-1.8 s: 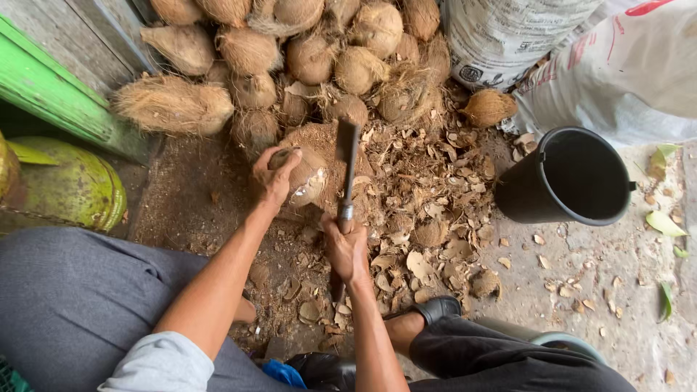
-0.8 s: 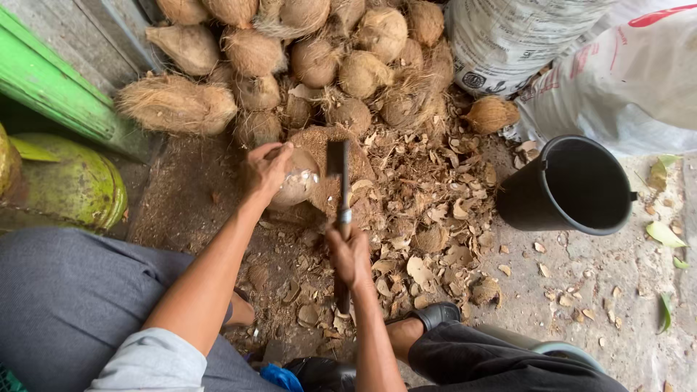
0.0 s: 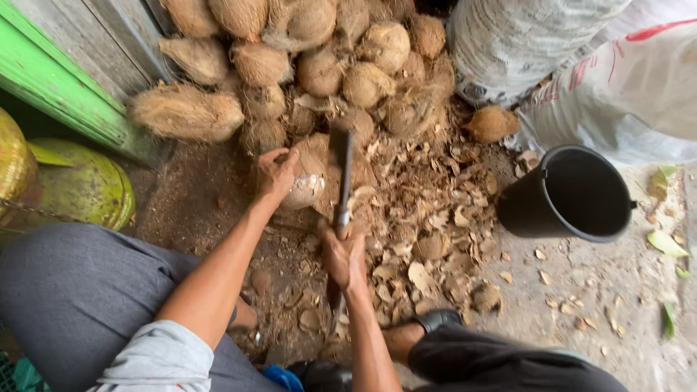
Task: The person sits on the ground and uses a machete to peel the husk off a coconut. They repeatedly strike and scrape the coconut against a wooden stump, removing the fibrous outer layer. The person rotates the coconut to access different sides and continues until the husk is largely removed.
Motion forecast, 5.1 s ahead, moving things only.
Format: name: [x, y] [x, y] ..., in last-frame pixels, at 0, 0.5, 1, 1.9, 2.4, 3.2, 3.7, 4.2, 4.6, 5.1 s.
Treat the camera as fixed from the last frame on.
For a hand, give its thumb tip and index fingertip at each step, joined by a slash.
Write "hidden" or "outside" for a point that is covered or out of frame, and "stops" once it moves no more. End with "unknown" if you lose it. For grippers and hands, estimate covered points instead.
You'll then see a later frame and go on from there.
partly shelled brown coconut: [295, 181] [299, 171] [296, 183] [296, 185] [300, 188] [299, 186] [293, 185] [308, 184] [308, 186] [309, 196]
machete with dark blade and wooden handle: [343, 207] [368, 195] [374, 199] [371, 207] [392, 218] [359, 217] [336, 226] [346, 221] [347, 216] [347, 229]
left hand: [293, 148]/[292, 161] [296, 149]/[296, 159] [301, 149]/[293, 154] [294, 153]/[289, 174] [299, 160]/[290, 175] [298, 157]/[289, 176] [296, 151]/[280, 162] [305, 157]/[301, 168] [306, 152]/[289, 156] [306, 156]/[294, 158]
right hand: [325, 224]/[325, 243] [339, 213]/[337, 230] [348, 212]/[348, 225] [352, 227]/[351, 237] [357, 225]/[354, 242] [337, 223]/[334, 241] [318, 247]/[317, 256] [335, 242]/[335, 254] [335, 233]/[338, 248] [336, 234]/[336, 243]

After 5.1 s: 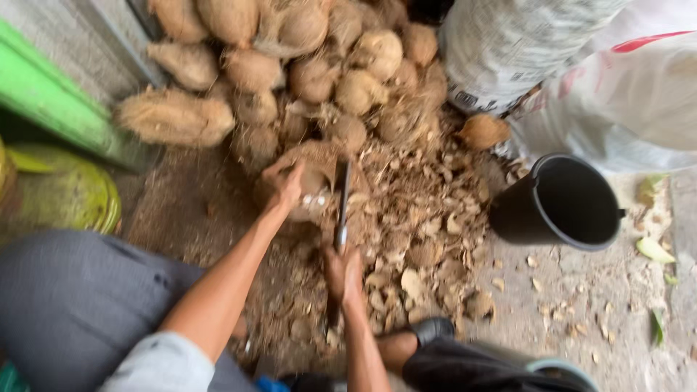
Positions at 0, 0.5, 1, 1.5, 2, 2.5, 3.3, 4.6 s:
partly shelled brown coconut: [302, 192] [302, 171] [301, 161] [302, 186] [301, 181] [302, 187] [296, 182] [310, 176]
machete with dark blade and wooden handle: [342, 225] [350, 200] [356, 189] [359, 215] [354, 220] [335, 225] [365, 217] [403, 207]
left hand: [298, 150]/[286, 153] [299, 152]/[288, 156] [296, 145]/[289, 154] [298, 146]/[279, 156] [301, 152]/[287, 164] [314, 159]/[285, 153] [303, 152]/[291, 151] [315, 148]/[309, 158]
right hand: [330, 231]/[331, 239] [335, 224]/[335, 246] [336, 217]/[337, 235] [337, 217]/[340, 238] [332, 222]/[335, 240] [320, 246]/[322, 255] [347, 237]/[348, 241] [360, 221]/[356, 239]

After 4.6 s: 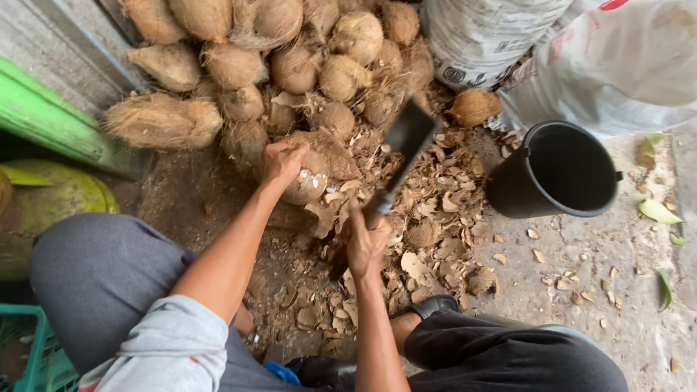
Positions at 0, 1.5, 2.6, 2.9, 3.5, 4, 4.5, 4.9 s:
partly shelled brown coconut: [298, 176] [290, 185] [283, 182] [286, 180] [285, 181] [282, 181] stops
machete with dark blade and wooden handle: [387, 194] [345, 204] [341, 207] [366, 198] [322, 211] [331, 206] [324, 218] [339, 208]
left hand: [301, 149]/[296, 159] [289, 159]/[283, 165] [278, 149]/[275, 163] [286, 148]/[282, 158] [287, 146]/[282, 158] [281, 147]/[279, 160] [270, 141]/[259, 156] [274, 154]/[269, 168]
right hand: [347, 211]/[345, 229] [328, 220]/[332, 235] [321, 227]/[319, 239] [333, 216]/[333, 231] [311, 230]/[313, 244] [318, 220]/[320, 235] [311, 236]/[313, 257] [321, 226]/[323, 243]

